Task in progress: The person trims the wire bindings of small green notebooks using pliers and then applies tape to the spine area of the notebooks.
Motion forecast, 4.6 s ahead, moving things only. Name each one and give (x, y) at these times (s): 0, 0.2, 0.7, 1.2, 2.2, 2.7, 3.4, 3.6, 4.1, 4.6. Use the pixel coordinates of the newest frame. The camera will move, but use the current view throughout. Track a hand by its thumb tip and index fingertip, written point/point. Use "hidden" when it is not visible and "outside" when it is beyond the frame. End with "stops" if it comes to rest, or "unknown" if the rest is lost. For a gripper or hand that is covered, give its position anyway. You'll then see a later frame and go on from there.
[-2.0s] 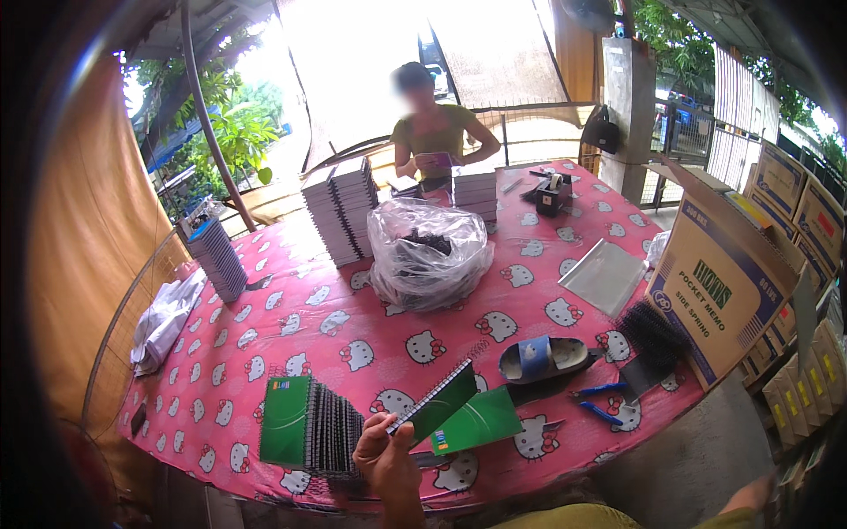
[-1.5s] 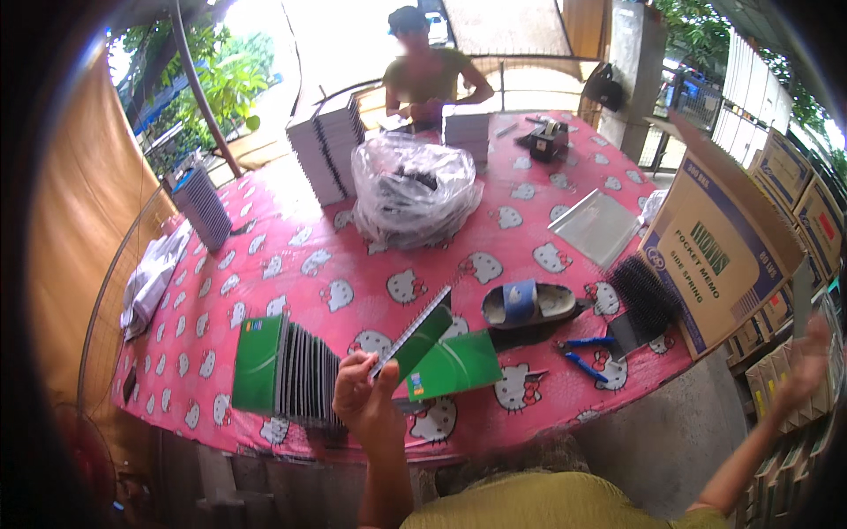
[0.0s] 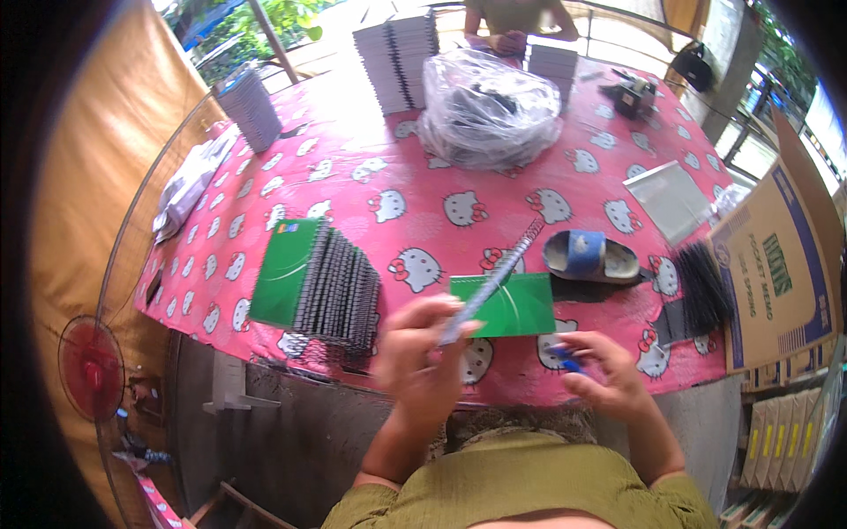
green spiral notebook: (492, 282) (244, 272) (282, 275) stops
green spiral notebook: (510, 307) (510, 307) (510, 307) (510, 307) (467, 308) (514, 306) (509, 310) (518, 306) (511, 306) (511, 309)
blue-handled pliers: (566, 357) (616, 336) (607, 337) (632, 369) stops
black spiral wire coil: hidden hidden hidden hidden hidden hidden hidden (663, 273) (579, 301) (573, 299)
left hand: (456, 334)/(434, 331) (202, 314)/(216, 336) (235, 299)/(234, 290) (225, 326)/(215, 314) (411, 340)/(408, 309) (464, 305)/(468, 269) (518, 314)/(507, 300) (525, 308)/(517, 293) (531, 310)/(512, 293) (533, 309)/(513, 294)
right hand: (567, 376)/(562, 345) (606, 349)/(620, 322) (587, 338)/(605, 309) (466, 343)/(446, 322) (471, 317)/(456, 307) (543, 309)/(550, 256) (578, 294)/(585, 279) (656, 275)/(662, 258) (580, 310)/(578, 292) (580, 302)/(571, 288)

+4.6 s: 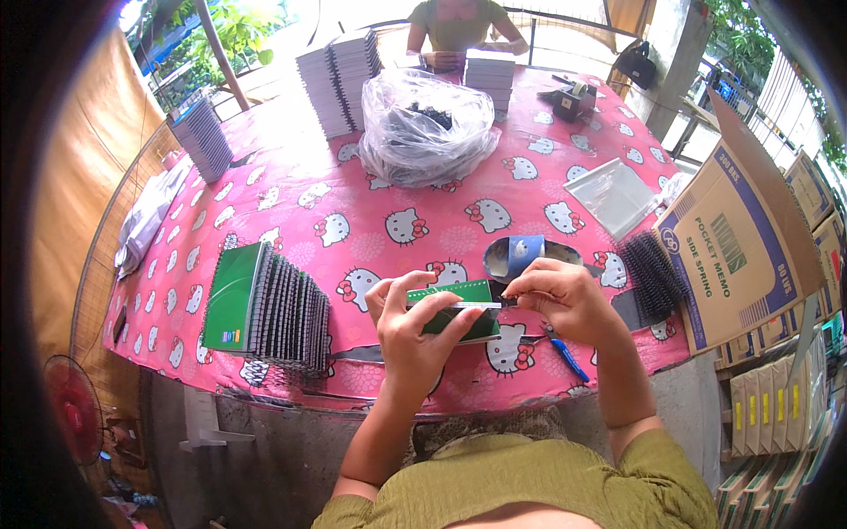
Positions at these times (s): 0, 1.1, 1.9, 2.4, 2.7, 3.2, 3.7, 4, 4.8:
green spiral notebook: (453, 316) (444, 338) (447, 308) (446, 308) (449, 311) (447, 311) (446, 317) (440, 327) (447, 323)
blue slide sandal: (531, 257) (531, 257) (531, 257) (531, 257) (531, 257) (531, 257) (531, 257) (530, 261) (508, 259)
black spiral wire coil: (513, 302) (510, 353) (506, 297) (500, 295) (505, 297) (497, 296) (480, 305) (515, 314) (499, 306)
left hand: (475, 314)/(454, 302) (476, 365)/(458, 352) (473, 307)/(457, 294) (476, 301)/(459, 294) (474, 307)/(457, 295) (471, 311)/(458, 296) (468, 316)/(457, 299) (468, 325)/(451, 304) (469, 314)/(445, 296)
right hand: (520, 304)/(510, 291) (517, 357)/(509, 346) (508, 301)/(503, 287) (500, 300)/(496, 287) (503, 305)/(500, 286) (491, 299)/(494, 284) (483, 306)/(486, 299) (561, 258)/(557, 248) (521, 281)/(518, 256)

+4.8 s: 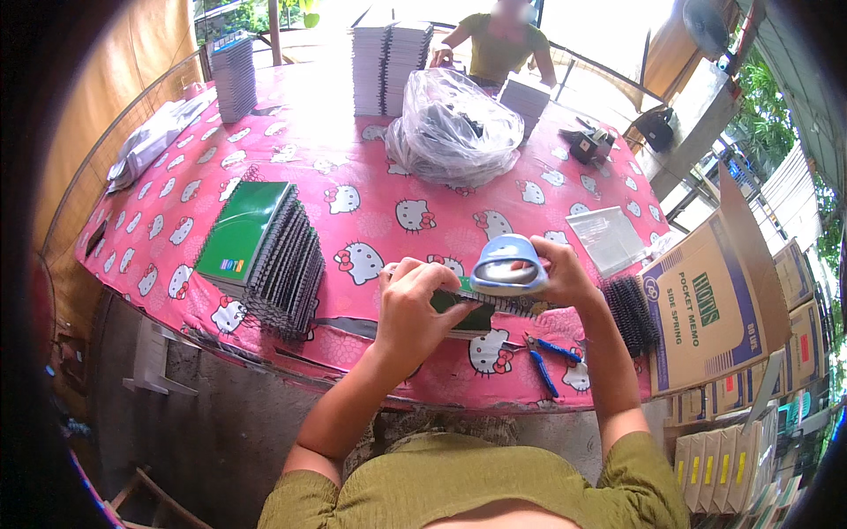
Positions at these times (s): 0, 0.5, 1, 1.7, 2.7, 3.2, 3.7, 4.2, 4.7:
green spiral notebook: (457, 304) (449, 300) (448, 303) (448, 293) (437, 291) (436, 293) (439, 297) (485, 336) (485, 349)
blue-handled pliers: (545, 357) (545, 357) (545, 357) (545, 357) (488, 364) (487, 362) (507, 367) (534, 362) (534, 362)
blue slide sandal: (511, 266) (494, 244) (488, 245) (534, 272) (539, 284) stops
black spiral wire coil: (500, 303) (473, 281) (467, 289) (460, 283) (467, 295) (464, 301) (463, 304) (481, 321) (484, 327)
left hand: (469, 305)/(453, 282) (443, 290)/(420, 248) (425, 296)/(406, 267) (419, 294)/(411, 276) (442, 349)/(451, 337) (434, 345)/(442, 332) (433, 348)/(436, 347) (430, 362)/(427, 334) (424, 361)/(417, 352)
right hand: (520, 288)/(521, 265) (494, 275)/(496, 247) (477, 271)/(474, 247) (552, 290)/(564, 268) (488, 385)/(495, 348) (484, 379)/(488, 348) (501, 384)/(506, 357) (525, 323)/(528, 301) (532, 333)/(532, 317)

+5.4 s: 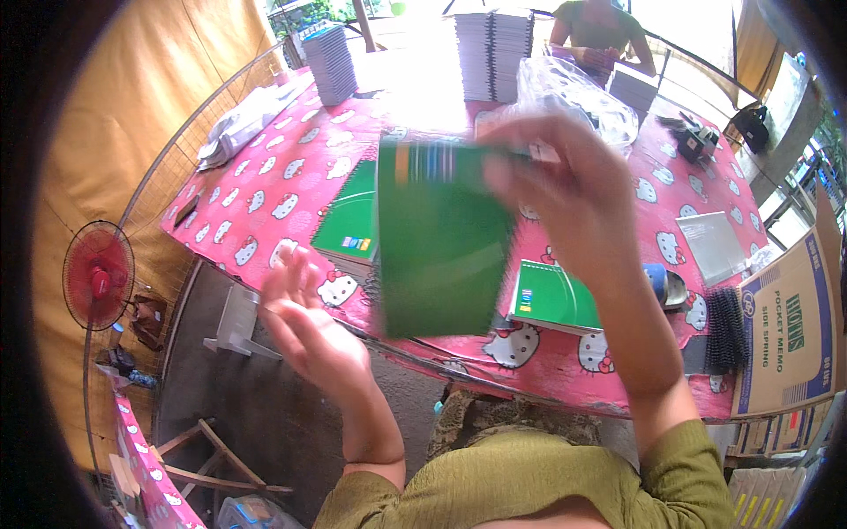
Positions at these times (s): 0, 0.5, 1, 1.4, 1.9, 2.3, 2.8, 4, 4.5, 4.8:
green spiral notebook: (443, 235) (367, 208) stops
black spiral wire coil: (511, 245) (395, 224) hidden hidden hidden hidden hidden hidden hidden hidden
left hand: (293, 301)/(287, 252) (291, 225)/(320, 218) (291, 226)/(313, 219) (297, 232)/(302, 200) (317, 225)/(323, 204) (285, 243)/(295, 216) (372, 369)/(401, 329) (480, 280)/(484, 267) (528, 281)/(547, 256) (557, 293)/(568, 262)
right hand: (482, 180)/(476, 154) (403, 154)/(396, 151) (402, 154)/(408, 156) (398, 150)/(411, 151) (405, 157)/(418, 159) (423, 180)/(444, 146) (534, 320)/(524, 304) (557, 279)/(548, 259) (595, 314)/(601, 291) (580, 316)/(591, 290)

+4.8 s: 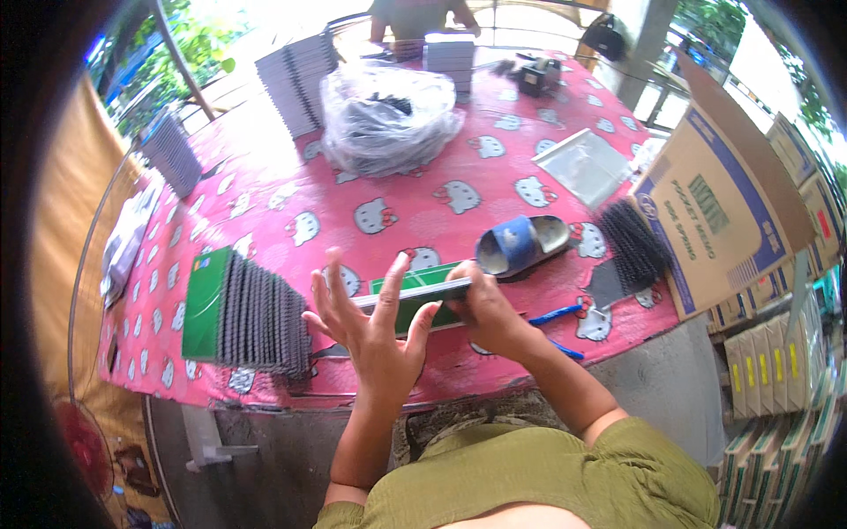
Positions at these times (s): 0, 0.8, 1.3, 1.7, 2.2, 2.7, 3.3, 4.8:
blue-handled pliers: (553, 328) (553, 328) (553, 328) (553, 328) (553, 328) (553, 328) (553, 328) (523, 335)
blue slide sandal: (523, 245) (523, 245) (523, 245) (523, 245) (502, 219) (491, 226) (429, 249) (507, 227)
black spiral wire coil: hidden (489, 279) (482, 280) (467, 287) (504, 286) (503, 288) (452, 284) (434, 289)
left hand: (407, 303)/(399, 271) (441, 293)/(426, 279) (447, 293)/(431, 284) (447, 302)/(431, 287) (445, 304)/(416, 293) (444, 303)/(416, 292) (413, 294)/(369, 260) (441, 336)/(425, 329)
right hand: (455, 307)/(449, 280) (515, 269)/(504, 250) (479, 288)/(476, 274) (473, 285)/(471, 257) (530, 243)/(528, 211) (491, 259)/(481, 232) (453, 259)/(443, 234) (521, 354)/(524, 322)

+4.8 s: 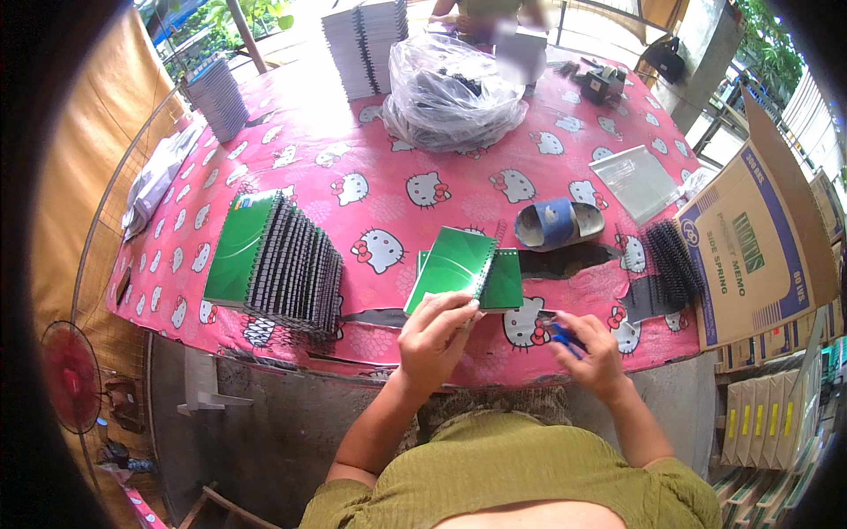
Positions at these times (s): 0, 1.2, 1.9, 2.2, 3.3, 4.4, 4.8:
green spiral notebook: (453, 270) (235, 243) stops
green spiral notebook: (500, 282) (500, 282) (477, 276) (486, 264) (466, 281) (446, 271) (476, 280)
blue-handled pliers: (561, 333) (573, 314) (594, 310) stops
black spiral wire coil: (484, 271) (260, 242) stops
left hand: (483, 319)/(470, 309) (191, 263)/(192, 282) (195, 348)/(172, 329) (327, 345)/(314, 314) (425, 299)/(424, 291) (410, 281)/(406, 257) (443, 276)/(438, 244)
right hand: (552, 353)/(561, 321) (560, 311)/(571, 285) (421, 309)/(414, 294) (432, 313)/(427, 302) (430, 306)/(425, 291) (450, 323)/(444, 304) (499, 284)/(502, 266)

